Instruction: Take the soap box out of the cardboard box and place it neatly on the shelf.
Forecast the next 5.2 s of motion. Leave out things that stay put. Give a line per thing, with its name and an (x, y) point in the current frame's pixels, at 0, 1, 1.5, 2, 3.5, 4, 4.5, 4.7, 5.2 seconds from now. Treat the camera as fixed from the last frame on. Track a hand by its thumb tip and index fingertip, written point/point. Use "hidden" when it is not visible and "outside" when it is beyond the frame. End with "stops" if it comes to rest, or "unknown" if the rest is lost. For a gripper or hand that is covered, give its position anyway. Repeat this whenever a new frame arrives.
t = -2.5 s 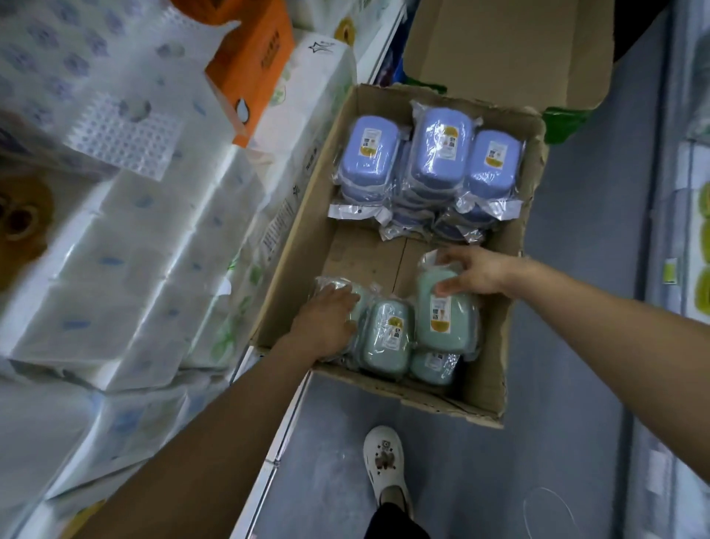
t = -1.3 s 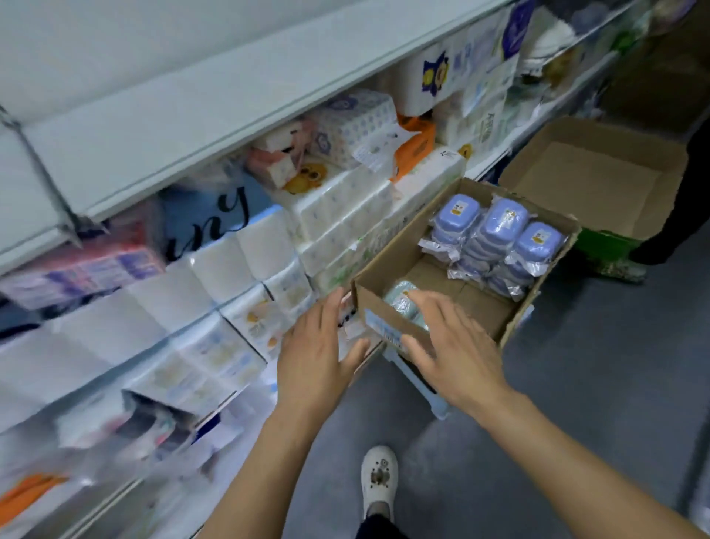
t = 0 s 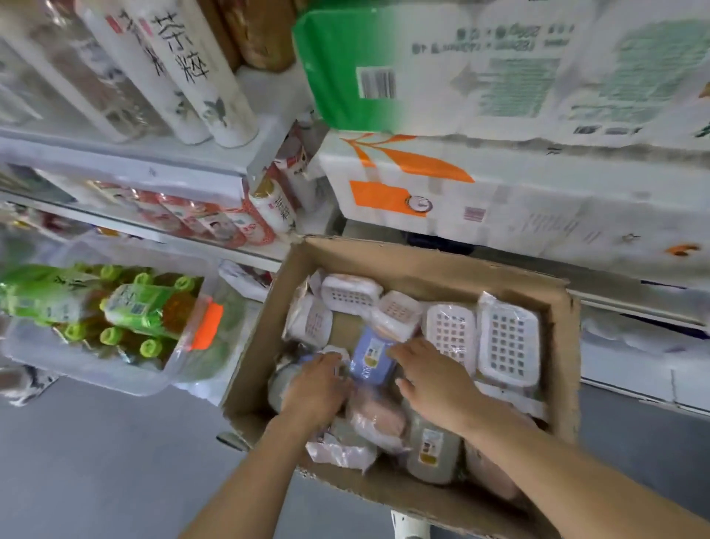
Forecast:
blue soap box: (373, 356) (320, 337) outside outside outside outside outside outside hidden
blue soap box: hidden (396, 334) outside outside outside hidden hidden hidden hidden
left hand: (354, 380)/(344, 367) (347, 345)/(297, 300) outside/(650, 340) unknown
right hand: (399, 371)/(385, 343) (401, 356)/(389, 312) outside unknown

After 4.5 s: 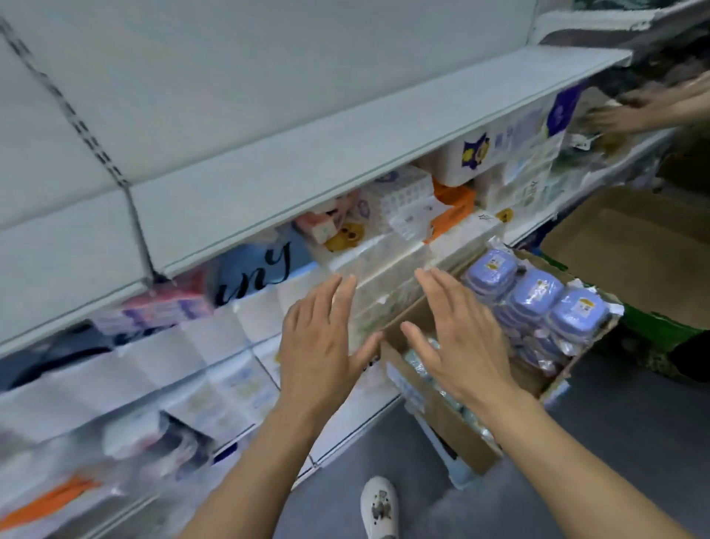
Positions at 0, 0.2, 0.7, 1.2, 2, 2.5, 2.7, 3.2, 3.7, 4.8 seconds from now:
left hand: (379, 331)/(350, 282) (266, 396)/(231, 346) outside outside outside outside outside outside outside outside
right hand: (405, 324)/(419, 273) (303, 385)/(307, 326) outside outside outside outside outside outside outside outside

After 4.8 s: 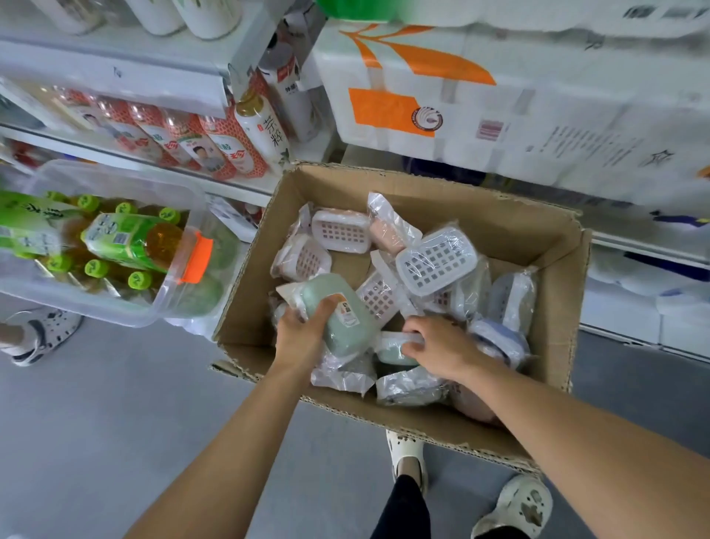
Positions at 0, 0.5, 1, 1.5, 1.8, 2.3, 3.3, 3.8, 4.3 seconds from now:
green soap box: (339, 315) (522, 299) outside outside outside outside outside outside hidden
green soap box: (397, 348) (623, 317) outside hidden outside outside outside outside hidden
left hand: (335, 297)/(328, 298) (529, 278)/(499, 261) outside outside outside outside unknown
right hand: (403, 343)/(404, 336) (692, 265)/(678, 278) outside unknown

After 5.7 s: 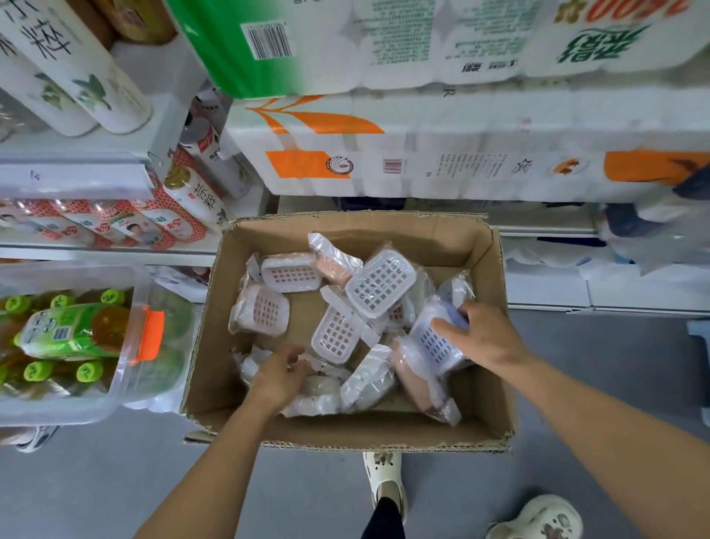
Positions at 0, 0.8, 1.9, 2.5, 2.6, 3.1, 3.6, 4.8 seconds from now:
blue soap box: (439, 333) (337, 343) (276, 336) (306, 324) (345, 330) (591, 339) outside outside
gray soap box with white slotted base: (380, 283) (380, 283) (320, 330) (335, 326) (337, 325) (349, 322) stops
pink soap box with slotted base: (337, 332) hidden (328, 279) stops
left hand: (306, 360)/(303, 348) (341, 340)/(328, 333) (282, 334)/(262, 328) (307, 333)/(290, 312) (345, 337)/(333, 313) (573, 344)/(554, 310) outside outside
right hand: (434, 320)/(461, 332) (374, 356)/(376, 339) (346, 304)/(325, 296) (353, 304)/(345, 312) (381, 283)/(368, 299) (598, 303)/(587, 283) outside outside

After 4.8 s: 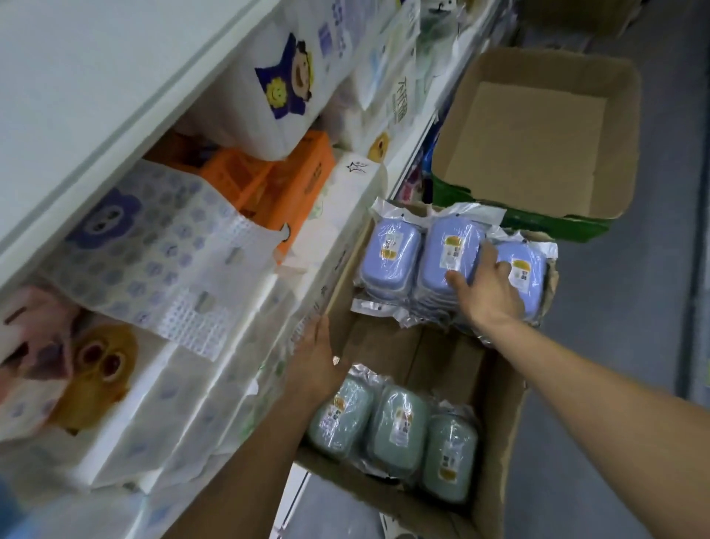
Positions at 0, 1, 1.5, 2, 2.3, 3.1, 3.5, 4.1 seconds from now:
left hand: (348, 347)/(320, 308) outside unknown
right hand: (452, 270)/(486, 242) outside unknown

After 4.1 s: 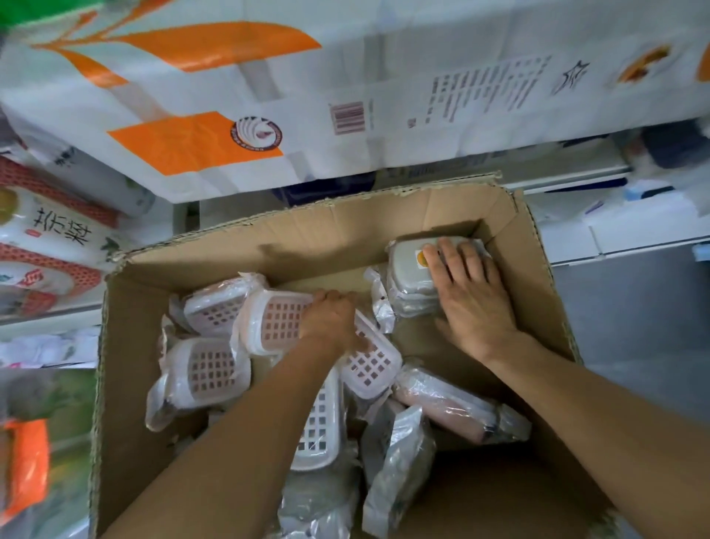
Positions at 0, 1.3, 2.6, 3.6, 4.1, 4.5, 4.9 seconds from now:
gray soap box: (397, 467) (361, 352) (430, 274) (430, 274) hidden hidden hidden
gray soap box: hidden hidden (333, 358) (327, 367) (408, 270) (435, 268) (435, 268)
pink soap box: (449, 405) (449, 405) (410, 456) (410, 438) stops
pink soap box with slotted base: (366, 358) (259, 326) (179, 373) (177, 368) (235, 382) (297, 431) (294, 421)
pink soap box with slotted base: (207, 372) (207, 372) (207, 372) (207, 372) (207, 372) (207, 372) (216, 355)
left hand: (369, 343)/(357, 296) (262, 334)/(232, 305) (196, 371)/(193, 365) (199, 357)/(200, 356) (267, 362)/(252, 355) (242, 370)/(228, 348) (198, 373)/(154, 364)
right hand: (441, 319)/(435, 248) (369, 346)/(372, 323) (405, 443)/(409, 405) (350, 381)/(329, 328) (411, 294)/(402, 219) (317, 341)/(335, 352) (208, 308)/(221, 267)

